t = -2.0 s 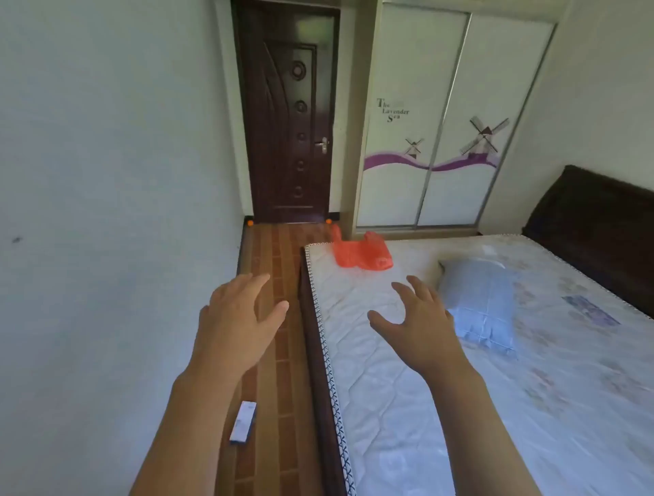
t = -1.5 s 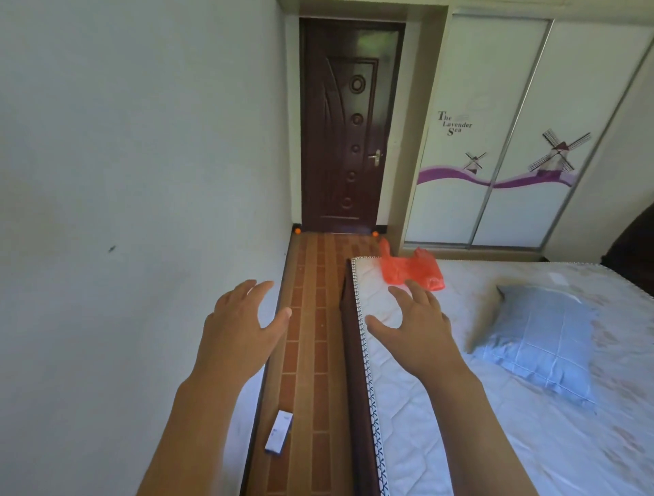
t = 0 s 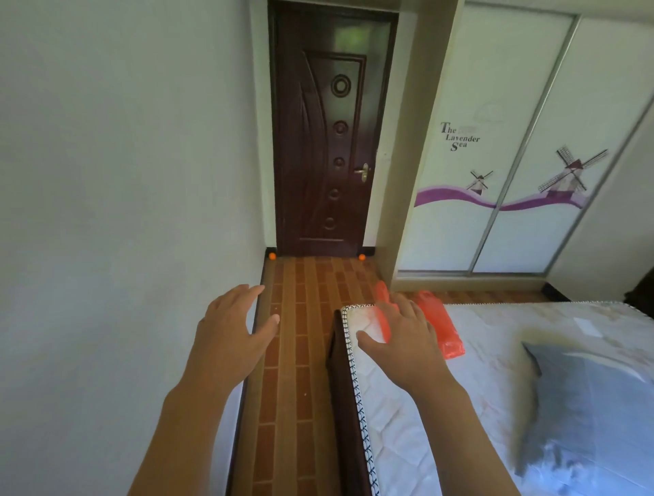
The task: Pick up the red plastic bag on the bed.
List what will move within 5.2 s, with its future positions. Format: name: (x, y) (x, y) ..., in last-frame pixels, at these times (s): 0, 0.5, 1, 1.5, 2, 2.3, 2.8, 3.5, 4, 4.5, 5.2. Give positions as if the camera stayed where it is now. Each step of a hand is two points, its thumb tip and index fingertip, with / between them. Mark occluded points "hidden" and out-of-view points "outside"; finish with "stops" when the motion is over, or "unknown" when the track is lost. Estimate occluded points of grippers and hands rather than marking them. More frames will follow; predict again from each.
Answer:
left hand: (278, 314)/(261, 284) (250, 266)/(238, 250) (248, 224)/(236, 214) (283, 194)/(273, 185) (296, 174)/(289, 170) (304, 159)/(300, 156) (317, 163)/(316, 156) (315, 147)/(311, 142) (338, 144)/(336, 140) (368, 142)/(371, 139) (389, 155)/(397, 153)
right hand: (359, 331)/(375, 296) (310, 275)/(328, 253) (297, 229)/(308, 213) (322, 202)/(330, 192) (327, 186)/(336, 179) (333, 166)/(343, 163) (344, 169)/(358, 166) (333, 150)/(342, 147) (352, 149)/(361, 146) (376, 147)/(388, 146) (391, 160)/(404, 162)

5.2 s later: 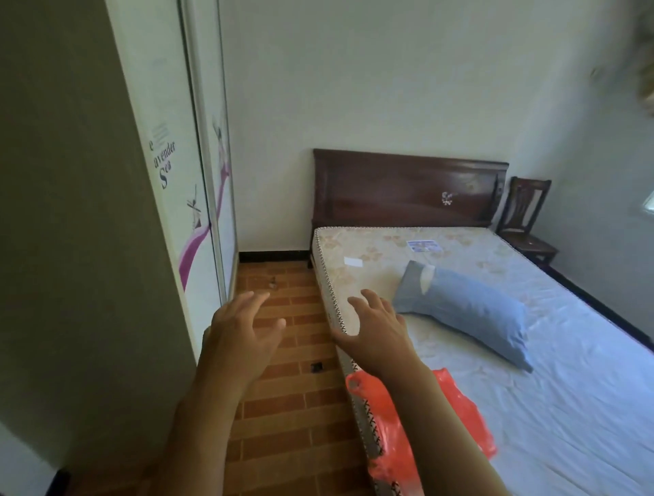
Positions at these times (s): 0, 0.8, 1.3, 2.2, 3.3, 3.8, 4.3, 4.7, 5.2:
red plastic bag: (434, 419) (434, 419) (434, 419) (434, 419) (434, 419) (434, 419) (420, 424) (423, 418) (421, 418)
left hand: (285, 317)/(269, 291) (332, 240)/(314, 227) (409, 237)/(402, 225) (439, 239)/(445, 232) (436, 330)/(440, 324) (384, 378)/(388, 368) (356, 394)/(361, 384) (360, 386)/(360, 380) (349, 393)/(349, 393)
right hand: (332, 326)/(350, 295) (360, 248)/(366, 233) (437, 255)/(450, 248) (460, 269)/(486, 273) (466, 373)/(495, 388) (415, 419)/(443, 444) (381, 452)/(404, 481) (404, 433)/(409, 439) (411, 435)/(412, 439)

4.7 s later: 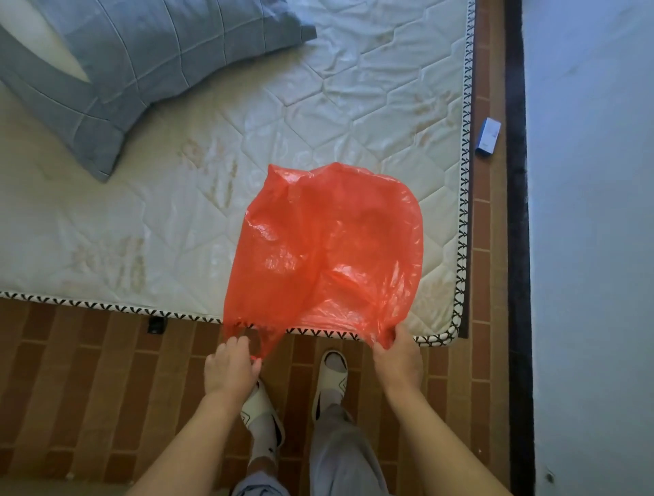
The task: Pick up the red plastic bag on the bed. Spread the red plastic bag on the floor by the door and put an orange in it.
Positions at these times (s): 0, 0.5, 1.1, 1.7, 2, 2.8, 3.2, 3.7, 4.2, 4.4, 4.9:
red plastic bag: (327, 254) (322, 257) (405, 293) hidden hidden hidden hidden hidden hidden hidden hidden
left hand: (262, 357)/(250, 349) (260, 369)/(259, 366) (282, 319)/(283, 309) outside unknown
right hand: (369, 334)/(380, 332) (389, 339)/(396, 342) (432, 295)/(437, 299) (369, 180)/(368, 158) outside unknown

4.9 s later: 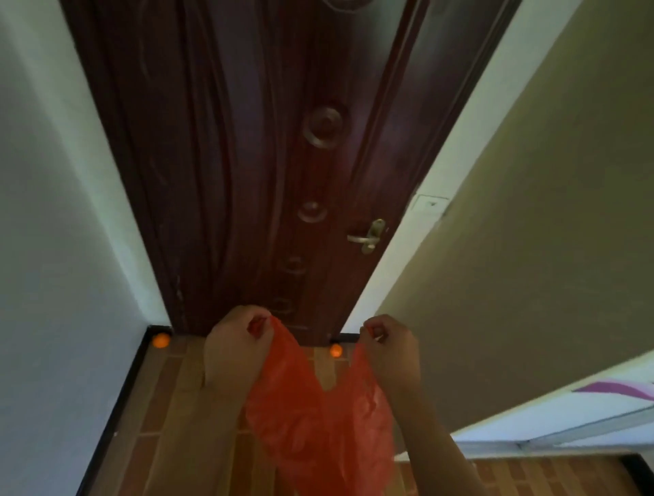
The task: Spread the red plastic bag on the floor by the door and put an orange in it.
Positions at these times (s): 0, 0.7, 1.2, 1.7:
red plastic bag: (323, 421) (251, 350) (179, 344) (112, 347)
left hand: (267, 322)/(270, 315) (163, 325)/(169, 316) (93, 285)/(100, 277) (41, 299)/(44, 294)
right hand: (366, 333)/(362, 331) (281, 292)/(283, 291) (236, 276)/(231, 270) (177, 293)/(172, 288)

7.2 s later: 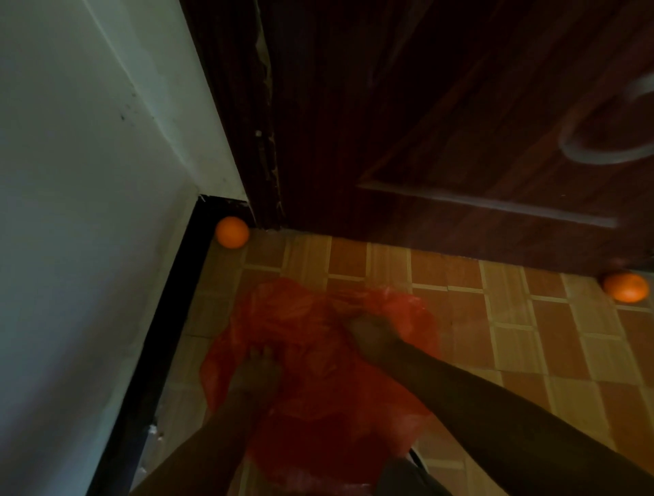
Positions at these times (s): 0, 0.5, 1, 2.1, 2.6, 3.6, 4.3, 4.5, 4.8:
red plastic bag: hidden (330, 342) (302, 341) (289, 333) (299, 350) (301, 360) (304, 356) (344, 390) hidden
orange: (232, 232) (232, 232) (232, 232) (260, 254) (298, 274) (288, 357) (297, 329) (323, 331) hidden

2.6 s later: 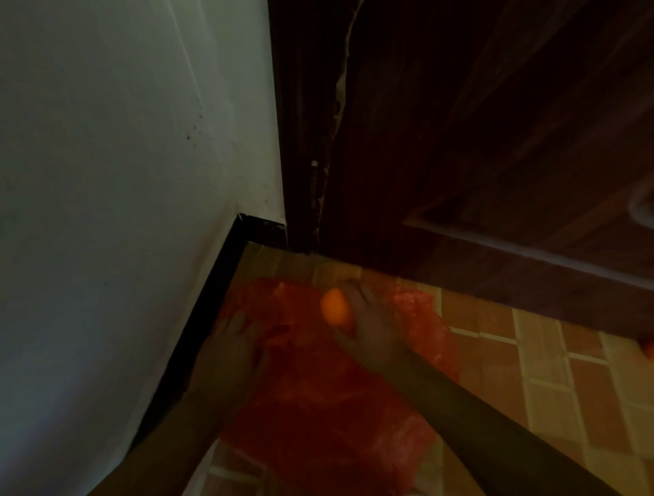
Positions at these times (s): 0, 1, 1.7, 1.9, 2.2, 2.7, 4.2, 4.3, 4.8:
red plastic bag: (327, 389) (328, 399) (358, 409) (455, 484) hidden hidden hidden hidden hidden
orange: (336, 308) (319, 396) (345, 374) (407, 396) hidden hidden hidden hidden hidden
left hand: (263, 353)/(267, 335) (306, 339)/(302, 335) (320, 378)/(318, 361) (356, 419)/(363, 425) unknown
right hand: (332, 328)/(340, 281) (386, 355)/(385, 352) (452, 399)/(456, 385) (597, 451)/(629, 480) unknown

